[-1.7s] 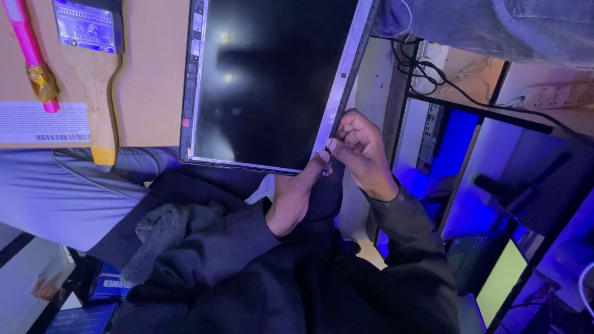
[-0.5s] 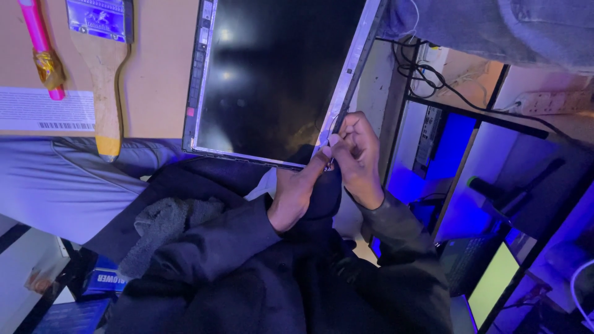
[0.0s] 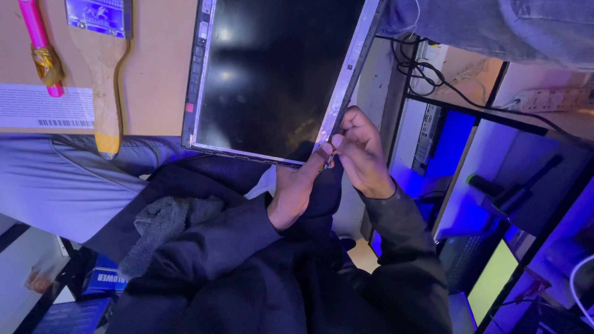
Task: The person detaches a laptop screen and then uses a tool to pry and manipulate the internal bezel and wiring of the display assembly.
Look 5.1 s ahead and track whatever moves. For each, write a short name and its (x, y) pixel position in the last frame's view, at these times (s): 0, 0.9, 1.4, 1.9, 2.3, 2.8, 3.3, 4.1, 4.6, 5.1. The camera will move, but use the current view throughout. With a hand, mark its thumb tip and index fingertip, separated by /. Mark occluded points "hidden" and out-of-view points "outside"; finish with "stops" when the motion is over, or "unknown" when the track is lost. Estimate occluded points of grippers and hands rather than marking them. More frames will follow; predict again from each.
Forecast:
left hand: (331, 146)/(324, 135) (333, 139)/(332, 142) (333, 140)/(327, 140) (335, 141)/(328, 135) (327, 137)/(313, 127) (327, 135)/(316, 124) (324, 135)/(313, 126) (324, 135)/(318, 129) (324, 134)/(323, 142) (327, 131)/(328, 143)
right hand: (335, 136)/(335, 128) (334, 136)/(331, 132) (337, 129)/(333, 136) (338, 132)/(336, 134) (340, 133)/(355, 120) (343, 137)/(336, 128) (350, 146)/(333, 135) (346, 145)/(341, 141) (342, 140)/(334, 134) (339, 128)/(347, 124)

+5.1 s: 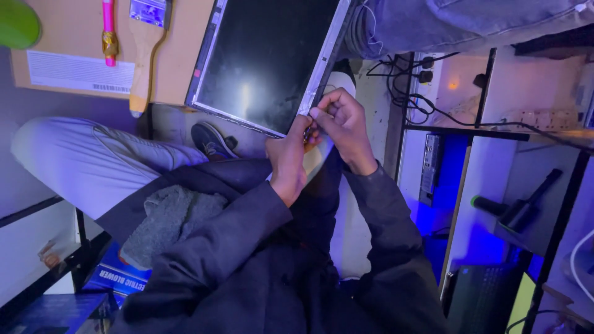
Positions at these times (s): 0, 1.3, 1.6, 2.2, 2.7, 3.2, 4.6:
laptop screen assembly: (271, 46) (268, 43) (283, 56) (273, 55) (278, 31) (270, 43) (269, 62)
right hand: (315, 106)/(323, 104) (310, 111)/(317, 102) (308, 114)/(313, 119) (311, 120)/(316, 121) (308, 115)/(314, 96) (308, 117)/(307, 111) (304, 122)/(312, 120)

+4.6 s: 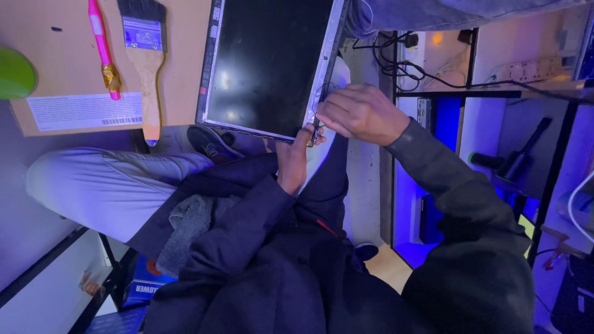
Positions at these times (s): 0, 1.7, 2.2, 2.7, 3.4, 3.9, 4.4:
metal tweezers: hidden hidden hidden outside (389, 104) (383, 108) (380, 108)
left hand: (312, 125)/(315, 119) (321, 119)/(315, 109) (326, 109)/(317, 98) (321, 118)/(320, 115) (319, 157)/(310, 135) (318, 133)/(322, 116) (313, 121)/(324, 107)

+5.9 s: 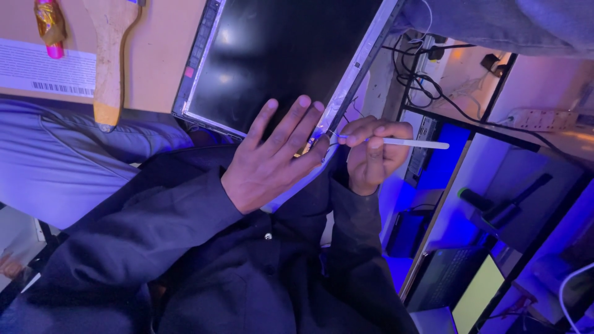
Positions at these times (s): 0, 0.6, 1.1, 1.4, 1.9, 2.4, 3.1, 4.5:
metal tweezers: (392, 141) (396, 134) (394, 142) (388, 149) (398, 164) (393, 163) (387, 161) (383, 162)
left hand: (324, 146)/(324, 140) (322, 150)/(322, 141) (325, 144)/(329, 136) (325, 147)/(331, 133) (328, 147)/(330, 136) (317, 150)/(328, 145) (312, 154)/(322, 148) (326, 148)/(342, 131)
right hand: (376, 137)/(376, 134) (375, 136)/(379, 127) (373, 128)/(379, 132) (379, 134)/(377, 136) (385, 156)/(393, 150) (372, 152)/(378, 146) (367, 151)/(370, 145) (378, 154)/(373, 145)

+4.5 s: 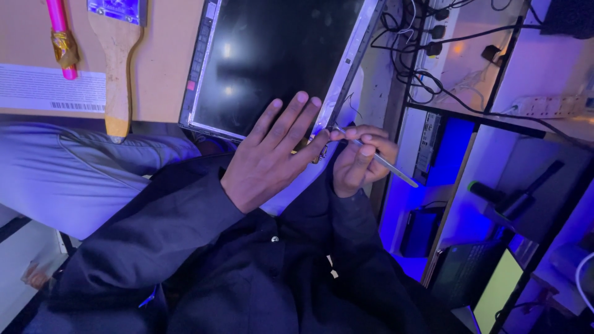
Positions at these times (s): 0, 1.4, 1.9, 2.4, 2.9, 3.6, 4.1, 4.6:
left hand: (321, 146)/(334, 128) (320, 137)/(330, 121) (326, 136)/(335, 121) (323, 135)/(334, 117) (323, 137)/(336, 122) (324, 134)/(331, 122) (326, 132)/(332, 122) (326, 130)/(334, 122)
right hand: (371, 148)/(365, 140) (365, 141)/(359, 134) (368, 143)/(361, 134) (365, 144)/(364, 139) (362, 144)/(363, 141) (358, 146)/(356, 142) (366, 148)/(355, 144) (369, 147)/(354, 145)

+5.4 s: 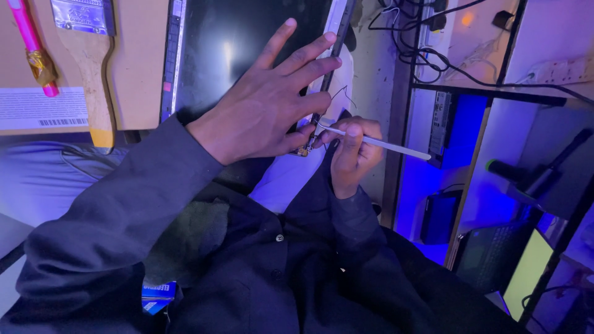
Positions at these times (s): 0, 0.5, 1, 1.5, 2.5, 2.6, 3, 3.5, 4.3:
laptop screen assembly: (255, 48) (257, 42) (258, 39) (258, 40) (263, 35) stops
metal tweezers: (374, 141) (369, 139) (368, 142) (368, 137) (360, 122) (362, 124) (366, 126) (368, 141) (367, 143)
left hand: (310, 120)/(319, 111) (306, 128)/(319, 107) (306, 129)/(318, 111) (312, 132)/(317, 111) (308, 132)/(315, 117) (308, 128)/(313, 117) (307, 132)/(311, 117) (310, 125)/(313, 118) (308, 113)/(316, 111)
right hand: (356, 127)/(344, 129) (349, 124)/(336, 127) (351, 125)/(326, 135) (354, 122)/(337, 127) (357, 111)/(335, 122) (358, 113)/(336, 123) (357, 115)/(339, 122) (353, 128)/(339, 130) (352, 131)/(336, 130)

